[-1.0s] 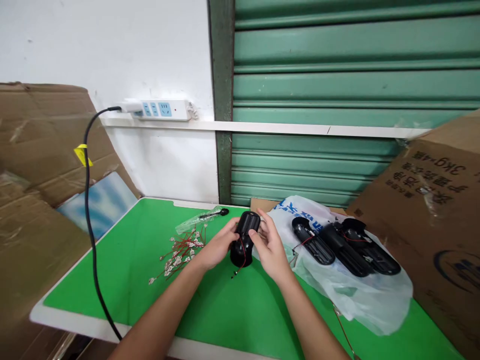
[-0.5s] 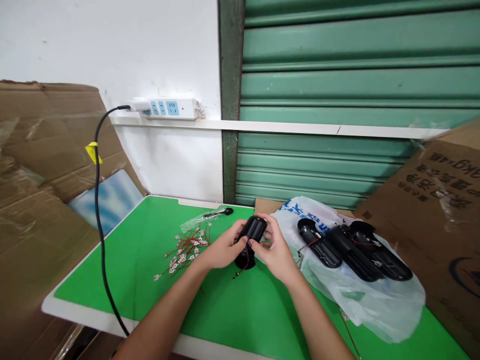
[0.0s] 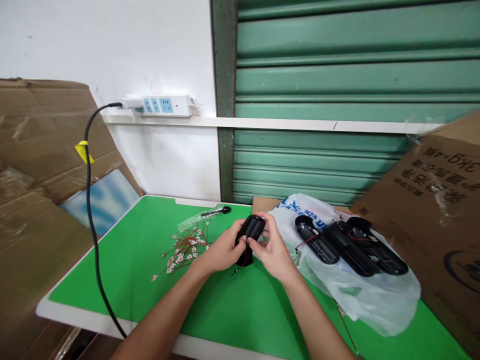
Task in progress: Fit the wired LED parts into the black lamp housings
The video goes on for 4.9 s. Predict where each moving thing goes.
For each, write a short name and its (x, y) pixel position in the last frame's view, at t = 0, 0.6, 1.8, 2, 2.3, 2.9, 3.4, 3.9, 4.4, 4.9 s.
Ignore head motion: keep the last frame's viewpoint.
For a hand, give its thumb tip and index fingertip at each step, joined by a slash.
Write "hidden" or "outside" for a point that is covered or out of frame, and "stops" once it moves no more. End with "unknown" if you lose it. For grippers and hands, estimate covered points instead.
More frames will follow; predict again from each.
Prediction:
left hand: (248, 237)/(253, 224) (243, 231)/(251, 217) (238, 236)/(242, 215) (240, 239)/(243, 217) (240, 239)/(244, 219) (239, 242)/(242, 219) (240, 240)/(245, 217) (240, 238)/(244, 216) (242, 239)/(247, 217) (242, 240)/(248, 216)
right hand: (249, 239)/(255, 216) (251, 234)/(256, 210) (246, 237)/(243, 242) (247, 239)/(244, 244) (245, 241)/(244, 244) (243, 241)/(243, 245) (243, 238)/(243, 244) (247, 234)/(245, 238) stops

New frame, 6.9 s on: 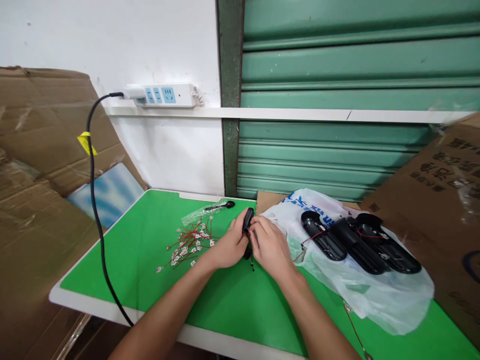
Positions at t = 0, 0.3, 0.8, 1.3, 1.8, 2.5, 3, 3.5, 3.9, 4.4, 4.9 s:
left hand: (246, 234)/(246, 209) (247, 234)/(248, 210) (248, 234)/(249, 209) (248, 233)/(249, 209) (248, 231)/(249, 208) (248, 232)/(249, 208) (248, 230)/(249, 206) (247, 234)/(257, 212) stops
right hand: (253, 230)/(250, 231) (253, 229)/(250, 230) (252, 229)/(249, 230) (251, 228)/(248, 229) (252, 228)/(250, 230) (251, 229)/(247, 231) (255, 225)/(251, 224) (256, 231)/(260, 202) (257, 233)/(259, 204) (253, 233)/(257, 206) (253, 233)/(257, 208)

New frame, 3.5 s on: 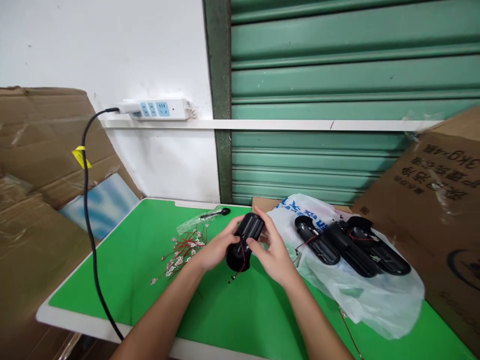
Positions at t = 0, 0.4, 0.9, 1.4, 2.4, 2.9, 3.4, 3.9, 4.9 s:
black lamp housing: (244, 242) (244, 240) (245, 240) (246, 239) (243, 239) (240, 236) (242, 237) (184, 199) (211, 213)
left hand: (242, 241)/(251, 218) (244, 237)/(251, 218) (245, 237)/(251, 218) (244, 236)/(251, 219) (241, 243)/(248, 218) (237, 238)/(246, 219) (245, 231)/(248, 222) (181, 198)/(184, 189) (207, 208)/(218, 207)
right hand: (250, 238)/(253, 209) (251, 240)/(253, 210) (247, 240)/(251, 213) (247, 239)/(251, 214) (247, 238)/(246, 240) (251, 227)/(254, 215) (250, 228)/(248, 225) (205, 266)/(204, 270) (237, 233)/(240, 238)

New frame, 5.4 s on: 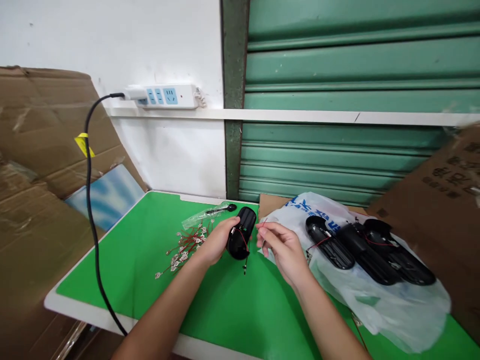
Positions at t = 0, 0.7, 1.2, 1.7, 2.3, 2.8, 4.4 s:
LED part with red wire: (261, 225) (251, 232) (249, 233) (248, 233) (247, 233) (248, 236) hidden
left hand: (242, 217)/(247, 223) (246, 220)/(252, 227) (246, 221)/(252, 228) (245, 220)/(251, 228) (244, 221)/(250, 229) (245, 234)/(249, 227) (249, 245)/(255, 229)
right hand: (260, 229)/(255, 228) (255, 231)/(252, 230) (254, 233)/(251, 234) (254, 233)/(250, 235) (253, 234)/(249, 235) (253, 236)/(249, 236) (249, 240)/(252, 215)

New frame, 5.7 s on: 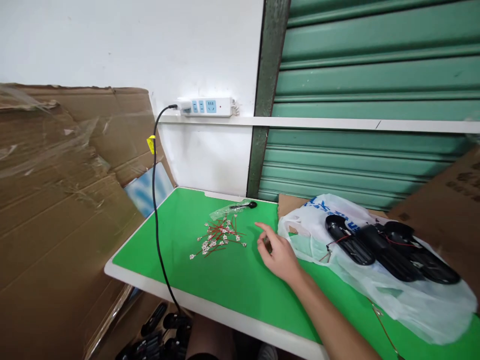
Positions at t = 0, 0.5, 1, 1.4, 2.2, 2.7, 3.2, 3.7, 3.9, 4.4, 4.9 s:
black lamp housing: (349, 241) (349, 241) (346, 239) (317, 215) (279, 231) stops
right hand: (261, 241)/(254, 226) (274, 234)/(269, 223) (341, 248)/(348, 231) (316, 224)/(325, 199) (287, 217)/(289, 221) (288, 220)/(285, 210) (289, 219)/(284, 211) (289, 219)/(293, 219) (286, 224)/(285, 222) stops

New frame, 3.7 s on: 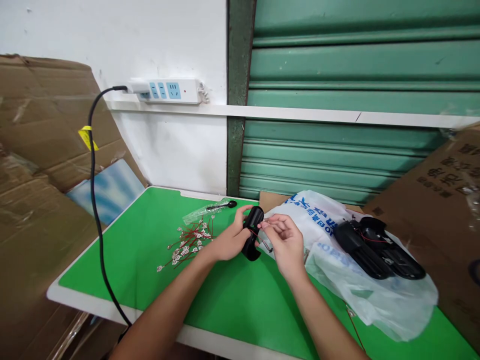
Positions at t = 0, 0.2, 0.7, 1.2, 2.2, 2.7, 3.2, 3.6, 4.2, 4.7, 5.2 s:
right hand: (263, 223)/(269, 222) (261, 227)/(260, 225) (259, 230)/(257, 219) (259, 230)/(258, 222) (260, 231)/(259, 229) (260, 231)/(258, 234) (260, 230)/(265, 232) (261, 231)/(264, 230) (260, 231)/(262, 231) (259, 232)/(257, 235) (259, 233)/(255, 236)

